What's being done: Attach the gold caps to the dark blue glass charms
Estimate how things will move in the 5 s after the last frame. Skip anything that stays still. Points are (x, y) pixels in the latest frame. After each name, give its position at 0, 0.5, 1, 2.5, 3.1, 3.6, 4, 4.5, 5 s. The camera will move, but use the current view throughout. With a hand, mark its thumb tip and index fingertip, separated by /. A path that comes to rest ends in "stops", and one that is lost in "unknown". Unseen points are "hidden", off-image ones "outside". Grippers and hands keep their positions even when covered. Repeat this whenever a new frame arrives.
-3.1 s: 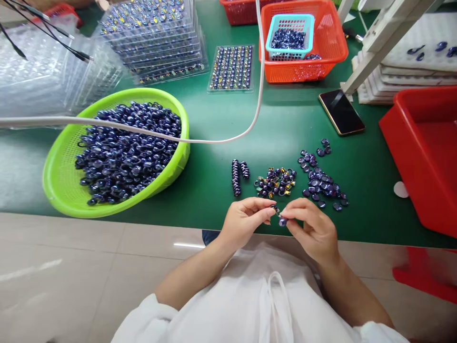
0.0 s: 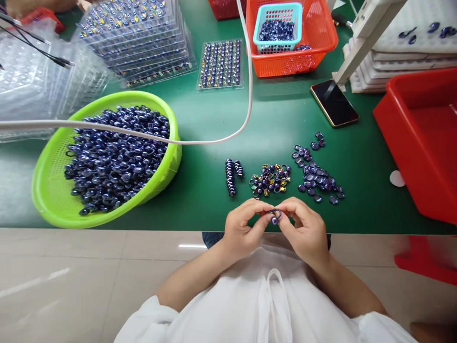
dark blue charm with loop and bead: (275, 217) (280, 219) (271, 205) (272, 209) (277, 214) (273, 218) (276, 211) (273, 216) (272, 220)
dark blue oval cap: hidden hidden hidden (272, 203) (273, 207) (271, 212) (275, 204) (278, 209) (276, 218)
left hand: (272, 216)/(276, 212) (275, 215)/(278, 213) (276, 204)/(275, 199) (268, 208)/(272, 201) (272, 216)/(277, 208) (268, 217)/(278, 212) (271, 214)/(278, 202) (274, 211)/(270, 212) (286, 232)/(284, 207)
right hand: (280, 213)/(277, 214) (299, 213)/(293, 212) (307, 208)/(303, 202) (276, 207)/(277, 205) (278, 211)/(276, 203) (274, 214)/(270, 208) (278, 209)/(273, 203) (277, 214)/(275, 203) (277, 223)/(272, 220)

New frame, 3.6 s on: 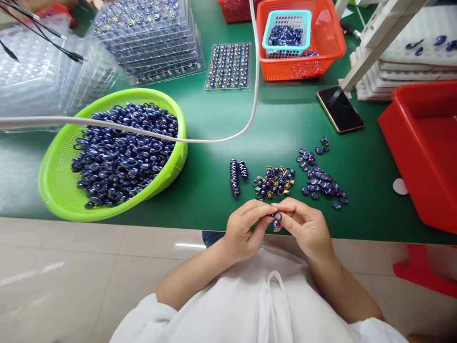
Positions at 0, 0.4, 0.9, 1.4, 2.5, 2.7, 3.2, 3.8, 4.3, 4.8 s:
dark blue charm with loop and gold insert: hidden hidden hidden hidden hidden hidden (286, 197) (306, 222) (322, 242) hidden
left hand: (272, 218)/(282, 214) (275, 216)/(282, 204) (278, 213)/(273, 213) (289, 235)/(288, 210) (180, 170)/(170, 142) (212, 178)/(202, 155) (288, 212)/(284, 200) (313, 242)/(305, 228) (316, 244)/(312, 225) (304, 267)/(307, 256)
right hand: (278, 216)/(274, 210) (282, 211)/(277, 205) (280, 216)/(279, 205) (280, 225)/(275, 222) (287, 196)/(280, 188) (284, 194)/(279, 192) (290, 203)/(289, 200) (309, 227)/(311, 225) (318, 249)/(316, 228) (286, 264)/(281, 247)

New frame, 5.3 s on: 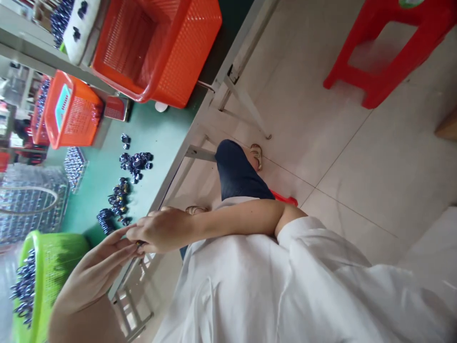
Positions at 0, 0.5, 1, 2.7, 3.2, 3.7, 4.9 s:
dark blue charm with loop and gold insert: hidden hidden hidden hidden (77, 255) (122, 207) (90, 225)
left hand: (140, 245)/(140, 227) (138, 237)/(142, 223) (140, 252)/(149, 230) (100, 283)/(113, 271) (74, 258)/(64, 256) (97, 228)/(81, 222) (82, 212)/(97, 207)
right hand: (136, 251)/(133, 241) (138, 245)/(140, 239) (147, 254)/(149, 251) (113, 274)/(118, 270) (79, 249)/(88, 248) (122, 205)/(123, 208) (102, 221)/(77, 229)

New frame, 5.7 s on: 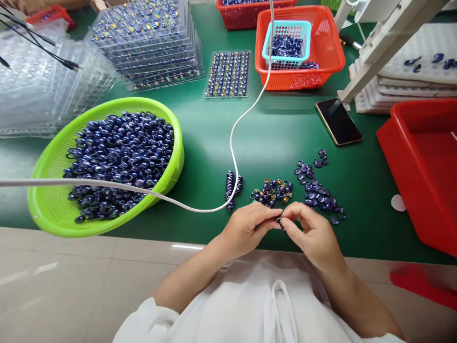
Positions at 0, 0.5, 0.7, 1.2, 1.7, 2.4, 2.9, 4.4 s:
dark blue charm with loop and gold insert: (279, 221) (276, 219) (276, 218) (274, 213) (274, 217) (278, 213) (274, 216) (284, 220)
left hand: (279, 225)/(286, 215) (277, 222)/(283, 212) (277, 221)/(279, 214) (274, 213)/(275, 208) (276, 215)/(275, 213) (280, 219)/(281, 210) (275, 212)/(275, 209) (281, 213)/(279, 209)
right hand: (283, 218)/(284, 223) (282, 215)/(282, 222) (280, 216)/(283, 222) (279, 211)/(280, 215) (284, 226)/(280, 220) (284, 214)/(285, 217) (284, 221)/(284, 220) (292, 224)/(285, 219)

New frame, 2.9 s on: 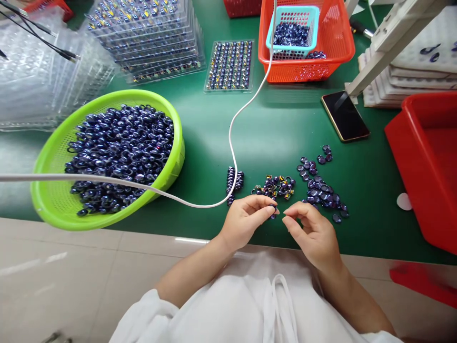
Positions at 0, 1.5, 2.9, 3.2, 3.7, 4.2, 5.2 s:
dark blue charm with loop and gold insert: (275, 212) (285, 218) (281, 220) (283, 223) (282, 224) (289, 227) (278, 214)
left hand: (276, 209)/(276, 206) (283, 210)/(280, 206) (279, 219)/(287, 215) (279, 220)/(286, 216) (277, 223)/(286, 219) (282, 222)/(289, 220) (280, 212)/(279, 205)
right hand: (285, 218)/(286, 217) (293, 222)/(287, 216) (289, 221)/(284, 220) (287, 219)/(285, 218) (285, 220)/(283, 220) (317, 219)/(313, 217) (286, 219)/(284, 214)

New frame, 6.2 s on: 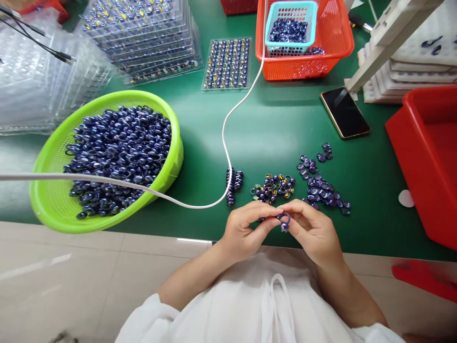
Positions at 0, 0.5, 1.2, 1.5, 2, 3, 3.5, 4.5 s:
dark blue charm with loop and gold insert: hidden hidden hidden hidden hidden (287, 197) (275, 213) (279, 221)
left hand: (279, 221)/(287, 215) (274, 219)/(284, 214) (279, 214)/(280, 215) (282, 219)/(280, 214) (289, 238)/(290, 218) unknown
right hand: (282, 221)/(278, 213) (281, 218)/(277, 211) (284, 218)/(284, 205) (284, 219)/(281, 212) (281, 228)/(276, 226) (295, 203)/(285, 195) (284, 213)/(280, 212) (286, 223)/(283, 222)

